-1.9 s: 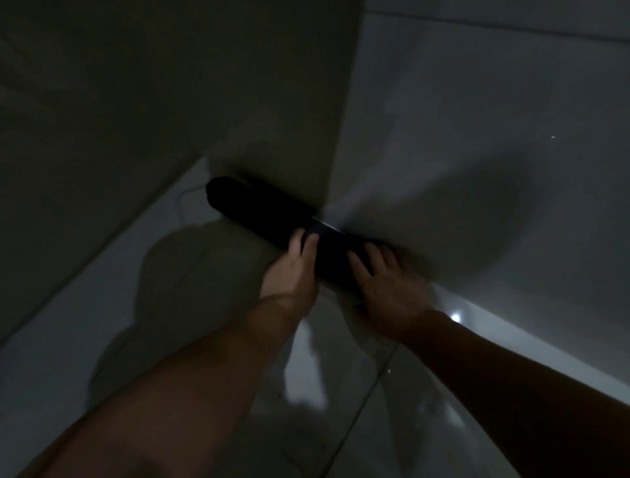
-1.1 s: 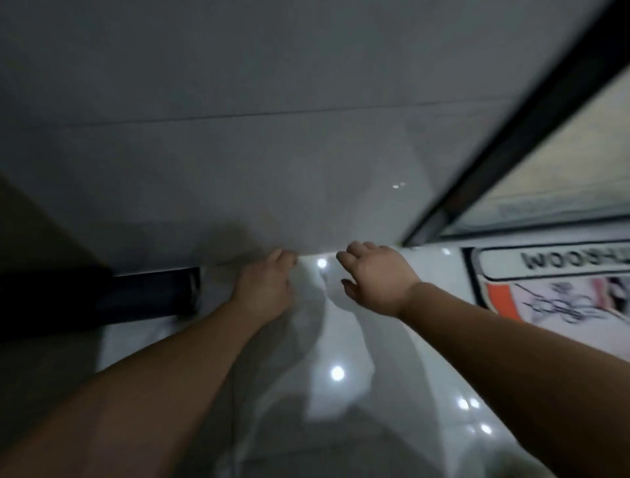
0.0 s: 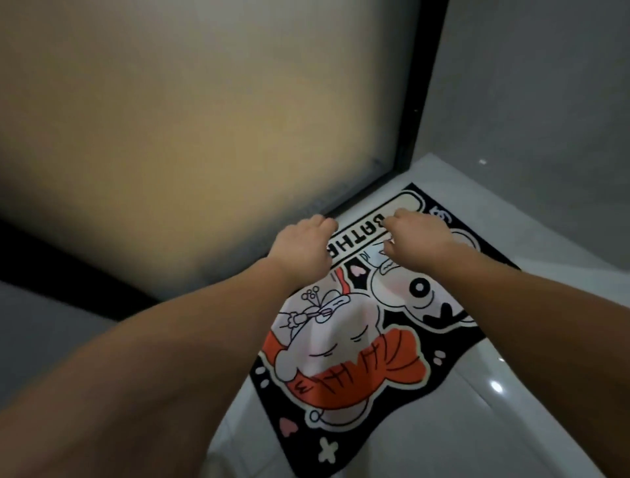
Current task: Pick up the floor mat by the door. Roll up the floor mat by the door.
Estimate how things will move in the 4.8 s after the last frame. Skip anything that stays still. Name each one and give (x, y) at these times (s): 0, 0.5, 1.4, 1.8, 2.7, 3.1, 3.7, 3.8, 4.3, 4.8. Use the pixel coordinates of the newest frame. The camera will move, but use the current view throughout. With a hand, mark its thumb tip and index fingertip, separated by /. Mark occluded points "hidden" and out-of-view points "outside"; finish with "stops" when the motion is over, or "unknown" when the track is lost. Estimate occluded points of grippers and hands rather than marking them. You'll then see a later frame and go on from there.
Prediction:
cartoon bathroom mat with dark backing: (369, 315) (379, 317) (376, 322) (381, 324) (442, 281) (433, 290) (433, 294) (434, 295) (436, 289) (440, 292)
left hand: (325, 246)/(333, 223) (403, 262)/(423, 241) (422, 241)/(431, 228) (450, 242)/(448, 238) (492, 162)/(487, 157) (415, 197)/(446, 193) (401, 203)/(430, 196) (429, 217)/(435, 195) (408, 197)/(422, 193) (430, 207)/(426, 200)
right hand: (385, 235)/(388, 224) (509, 289)/(513, 283) (481, 258)/(477, 263) (490, 267)/(481, 255) (599, 175)/(553, 141) (617, 223)/(545, 165) (577, 243)/(531, 193) (589, 249)/(539, 198) (574, 241)/(580, 228) (555, 230)/(558, 203)

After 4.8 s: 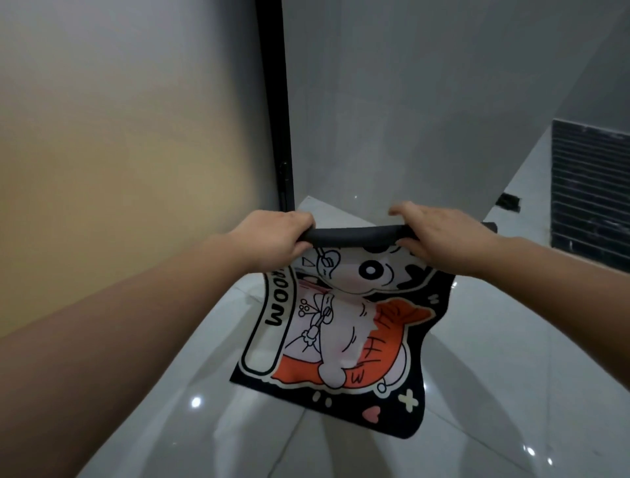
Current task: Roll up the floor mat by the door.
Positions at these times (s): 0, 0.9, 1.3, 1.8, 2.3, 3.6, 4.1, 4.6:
cartoon bathroom mat with dark backing: (345, 310) (337, 300) (336, 299) (335, 297) (326, 293) (323, 278) (334, 269) (341, 280)
left hand: (312, 238)/(307, 233) (311, 233)/(306, 227) (316, 248)/(310, 240) (312, 268)/(315, 232) (316, 249)/(323, 236) (311, 260)/(321, 247) (313, 277)/(323, 261) (319, 289)/(326, 249)
right hand: (397, 236)/(393, 218) (385, 235)/(390, 234) (394, 243)/(382, 235) (365, 245)/(365, 237) (363, 277)/(357, 261) (352, 280)/(345, 251) (354, 267)/(346, 252) (359, 268)/(350, 257)

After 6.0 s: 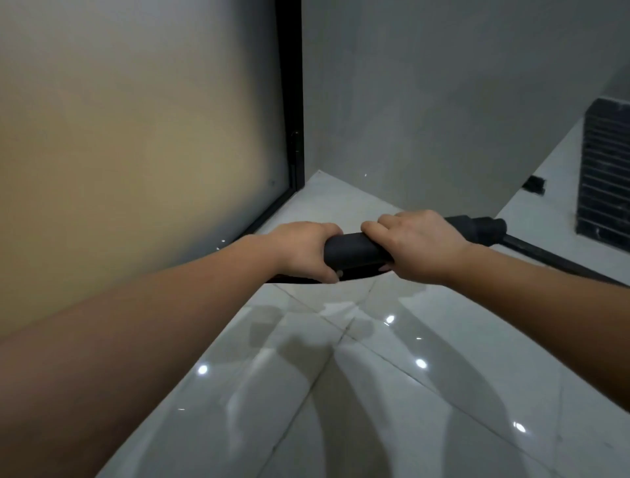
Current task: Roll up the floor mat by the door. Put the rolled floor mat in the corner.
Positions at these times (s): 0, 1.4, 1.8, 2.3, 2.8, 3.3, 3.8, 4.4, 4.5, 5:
cartoon bathroom mat with dark backing: (354, 251) (358, 249) (322, 250) (166, 301) outside outside hidden outside outside outside
left hand: (338, 276)/(342, 245) (344, 262)/(339, 240) (306, 268)/(295, 251) (149, 335)/(127, 323) outside outside unknown
right hand: (384, 258)/(373, 234) (393, 250)/(386, 232) (369, 243)/(355, 232) (212, 292)/(187, 274) outside outside outside outside outside outside

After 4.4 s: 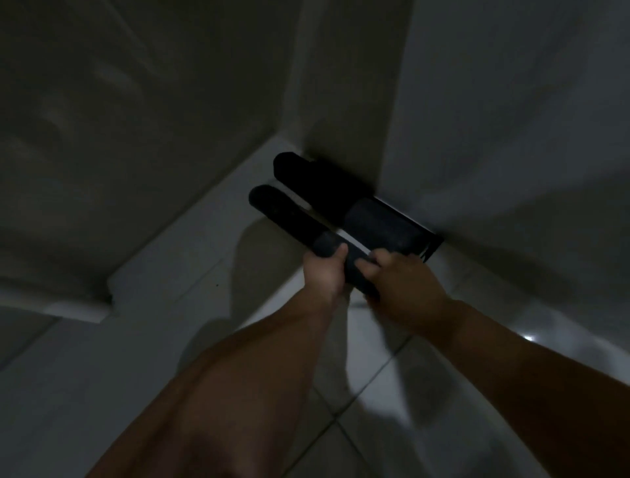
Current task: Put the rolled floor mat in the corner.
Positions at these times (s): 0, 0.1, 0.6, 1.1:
cartoon bathroom mat with dark backing: (337, 250) (336, 243) (334, 233) (330, 230)
left hand: (349, 243)/(334, 246) (344, 236)/(329, 242) (348, 241)/(339, 245) (375, 262)/(359, 235)
right hand: (362, 287)/(355, 257) (376, 285)/(363, 264) (392, 282)/(375, 257) (420, 281)/(401, 240)

